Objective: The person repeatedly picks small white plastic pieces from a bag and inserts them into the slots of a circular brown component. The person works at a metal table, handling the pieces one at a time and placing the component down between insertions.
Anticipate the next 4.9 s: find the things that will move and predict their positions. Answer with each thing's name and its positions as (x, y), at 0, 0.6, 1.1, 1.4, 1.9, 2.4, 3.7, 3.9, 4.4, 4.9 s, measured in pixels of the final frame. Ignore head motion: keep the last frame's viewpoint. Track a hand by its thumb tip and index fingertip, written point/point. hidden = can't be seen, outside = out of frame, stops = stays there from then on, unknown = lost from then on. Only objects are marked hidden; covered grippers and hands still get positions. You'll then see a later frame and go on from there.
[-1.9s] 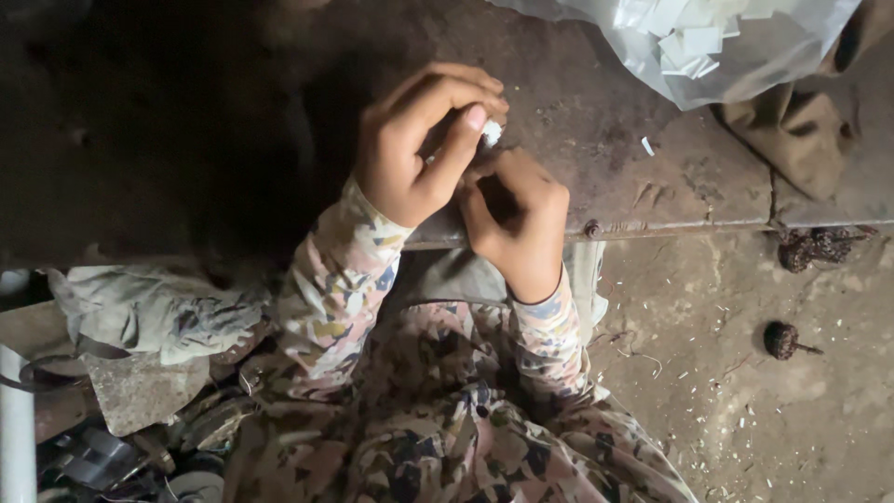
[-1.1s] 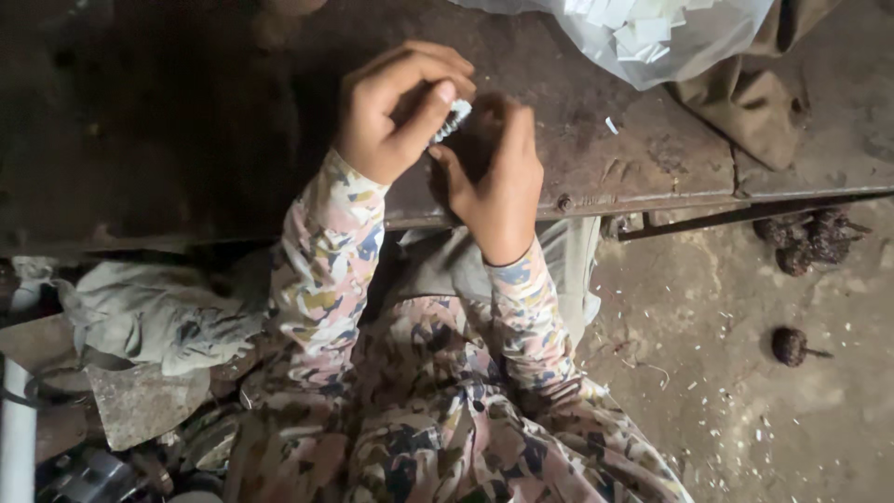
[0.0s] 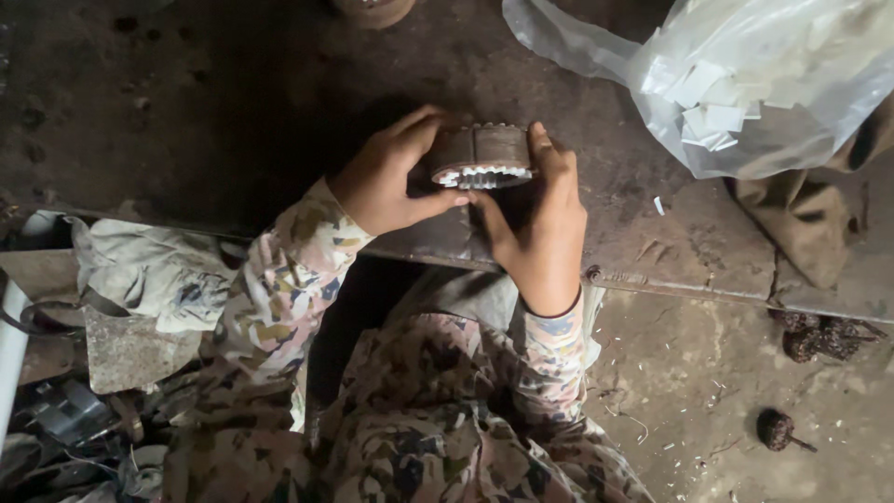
brown slotted ring (stator core): (481, 155) (481, 160) (491, 158) (487, 154) (488, 165) (497, 166) (501, 167) (502, 170) (525, 172) (522, 171)
left hand: (465, 200)/(462, 127) (470, 198)/(467, 133) (471, 197)/(462, 130) (475, 185)/(468, 114) (468, 203)/(482, 125) (466, 200)/(493, 129) (484, 205)/(500, 123) (484, 208)/(502, 129) (493, 199)/(499, 143) (508, 203)/(523, 131)
right hand: (477, 192)/(540, 125) (476, 199)/(538, 132) (481, 194)/(555, 127) (481, 190)/(552, 132) (481, 202)/(552, 140) (488, 197)/(547, 128) (510, 196)/(558, 126) (520, 195)/(570, 140) (533, 199)/(587, 156) (707, 181)/(730, 148)

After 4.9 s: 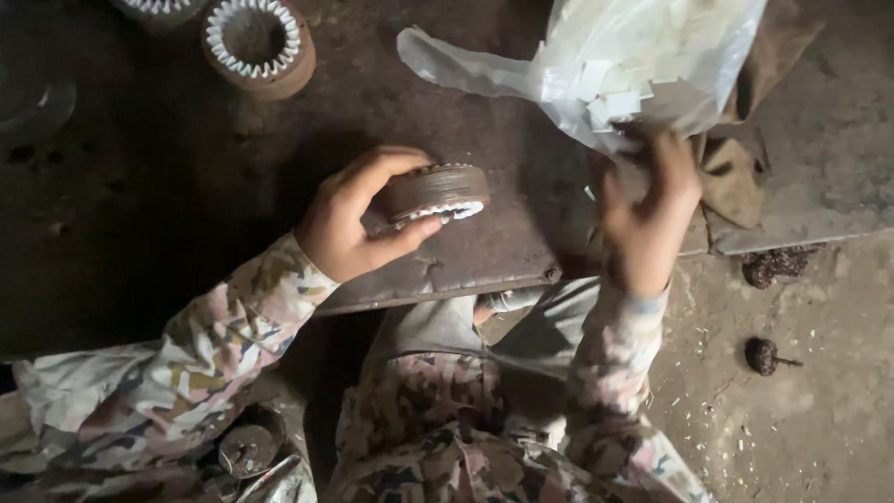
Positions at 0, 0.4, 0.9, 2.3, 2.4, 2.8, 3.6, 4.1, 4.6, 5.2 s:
brown slotted ring (stator core): (436, 194) (442, 200) (473, 187) (462, 191) (464, 190) (459, 169) (477, 180) (462, 178) (455, 180) (453, 188)
small white plastic piece: hidden hidden hidden hidden hidden hidden (693, 101) (526, 144) (509, 157) (508, 157)
left hand: (433, 226)/(425, 160) (445, 226)/(444, 158) (493, 208)/(496, 151) (494, 210)/(468, 172) (491, 212)/(472, 167) (455, 204)/(467, 114) (456, 209)/(478, 143) (463, 213)/(476, 149) (474, 206)/(469, 150) (481, 215)/(470, 155)
right hand: (604, 158)/(611, 126) (599, 120)/(623, 90) (657, 100)/(661, 90) (669, 119)/(667, 120) (669, 119)/(667, 120) (666, 122)/(663, 128) (691, 107)/(689, 107) (536, 151)/(538, 148) (522, 162)/(525, 161) (521, 162)/(520, 159)

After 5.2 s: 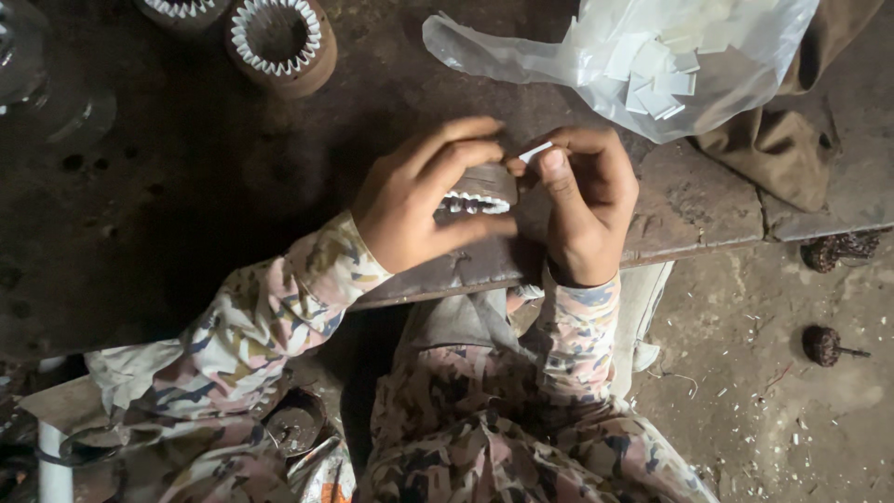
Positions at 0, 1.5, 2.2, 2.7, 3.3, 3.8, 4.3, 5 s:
brown slotted ring (stator core): (475, 186) (470, 180) (452, 196) (452, 196) (452, 196) (452, 196) (452, 196) (455, 184)
small white plastic piece: (535, 151) (540, 148) (496, 121) (478, 93) (518, 88) (496, 118) (479, 141) (564, 117)
left hand: (505, 214)/(492, 150) (505, 208)/(487, 142) (468, 140)/(461, 103) (450, 120)/(447, 98) (496, 109)/(480, 96) (481, 126)/(456, 110) (472, 151)/(446, 138) (488, 203)/(505, 121)
right hand: (549, 156)/(547, 152) (553, 153)/(556, 147) (523, 144)/(507, 117) (501, 97)/(508, 78) (548, 86)/(555, 85) (501, 136)/(514, 101) (499, 153)/(496, 123) (565, 137)/(576, 121)

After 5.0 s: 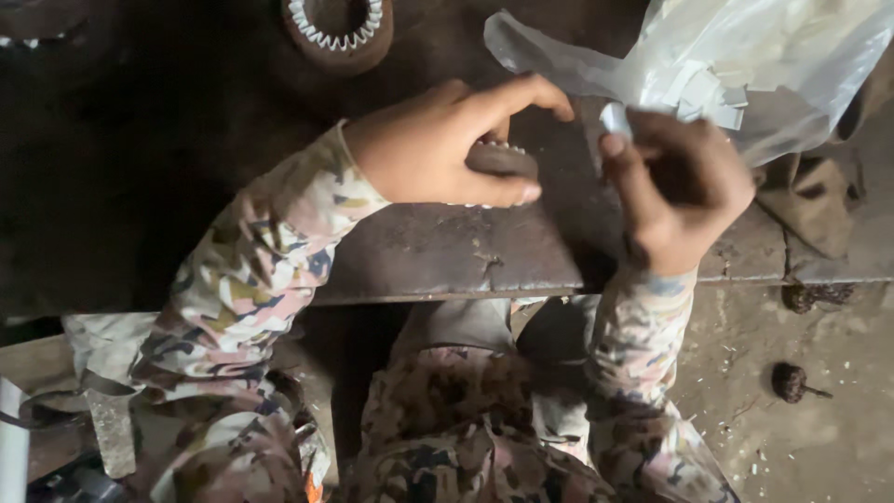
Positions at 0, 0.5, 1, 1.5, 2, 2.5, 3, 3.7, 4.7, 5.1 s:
brown slotted ring (stator core): (497, 170) (481, 154) (481, 167) (474, 174) (491, 156) (473, 147) (343, 111) (394, 124) (516, 148) (511, 150)
small white plastic piece: (615, 120) (510, 190) (498, 187) hidden hidden hidden hidden hidden hidden hidden
left hand: (525, 196)/(556, 115) (526, 79)/(499, 80) (537, 111)/(508, 92) (534, 118)/(504, 97) (536, 112)/(511, 95) (482, 107)/(473, 95) (376, 61)/(365, 61) (385, 63)/(373, 56) (530, 146)/(525, 114) (545, 162)/(515, 132)
right hand: (612, 140)/(626, 126) (512, 207)/(523, 194) (504, 199)/(508, 186) (504, 204)/(498, 180) (503, 216)/(503, 191) (495, 221)/(501, 187) (485, 217)/(494, 174) (466, 218)/(489, 137) (498, 188)/(544, 145) (509, 185)/(534, 160)

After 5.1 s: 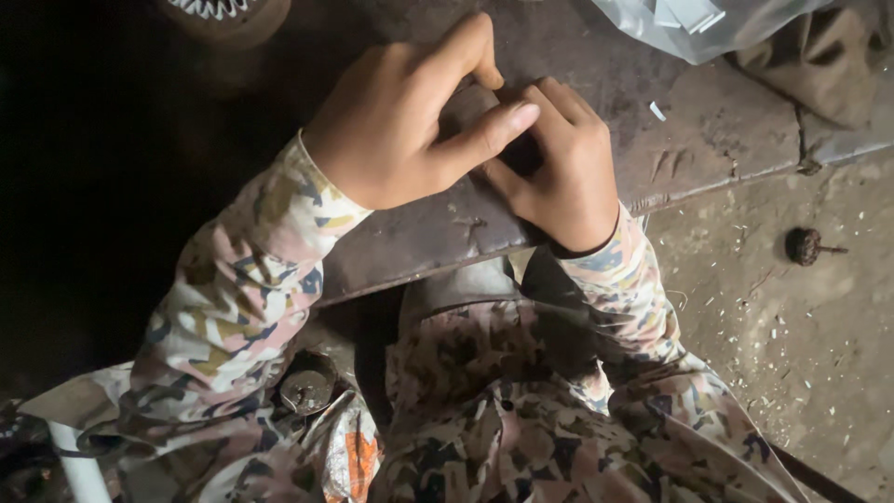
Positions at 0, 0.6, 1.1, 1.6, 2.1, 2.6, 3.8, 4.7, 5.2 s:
brown slotted ring (stator core): (475, 115) (486, 107) (474, 108) (471, 135) (471, 135) (471, 135) (468, 103) (413, 100) (421, 88)
small white plastic piece: hidden hidden hidden (524, 25) outside (550, 15) (531, 96) hidden hidden
left hand: (519, 120)/(476, 89) (530, 112)/(483, 91) (532, 114)/(489, 89) (530, 48)/(523, 7) (500, 23)/outside (516, 49)/(482, 56) (512, 95)/(504, 60) (445, 19)/(434, 25) (453, 34)/(441, 35)
right hand: (485, 148)/(507, 115) (695, 16)/outside outside (557, 42)/outside (574, 17)/(587, 6) (600, 11)/(608, 22) (545, 120)/(553, 100) (450, 165)/(452, 149) (462, 167)/(461, 150)

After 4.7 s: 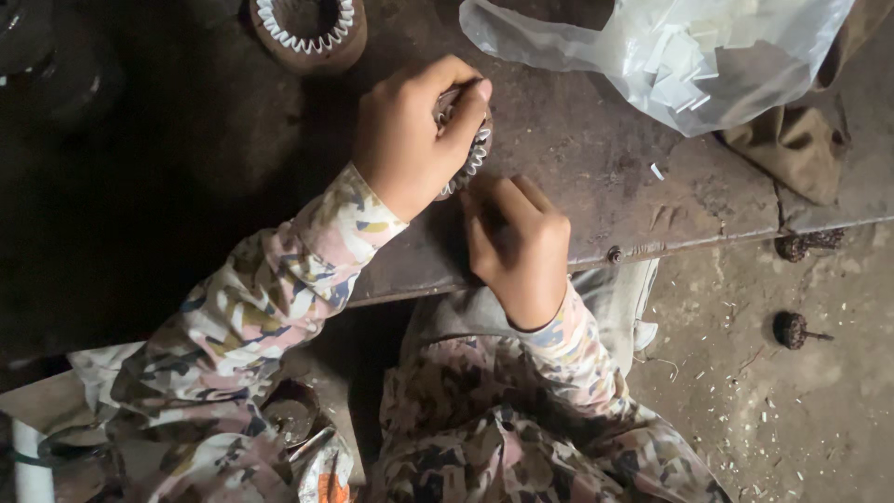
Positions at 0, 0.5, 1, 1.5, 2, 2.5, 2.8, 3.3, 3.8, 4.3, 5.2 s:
brown slotted ring (stator core): (458, 142) (467, 134) (470, 129) (471, 134) (470, 141) (473, 140) (471, 140) (471, 140) (497, 155) (505, 166) (497, 174)
left hand: (488, 83)/(477, 87) (493, 95)/(483, 95) (500, 103)/(491, 98) (497, 98)/(486, 95) (495, 99)/(483, 99) (495, 103)/(486, 103) (496, 106)/(486, 104) (502, 112)/(493, 109) (541, 145)/(523, 128) (555, 178)/(538, 147) (547, 174)/(543, 125)
right hand: (475, 201)/(479, 188) (485, 204)/(486, 189) (485, 233)/(472, 197) (491, 215)/(494, 193) (482, 217)/(487, 192) (483, 194)/(489, 185) (478, 208)/(483, 188) (478, 205)/(491, 187) (620, 162)/(626, 153) (644, 74)/(659, 54) (736, 109)/(735, 119)

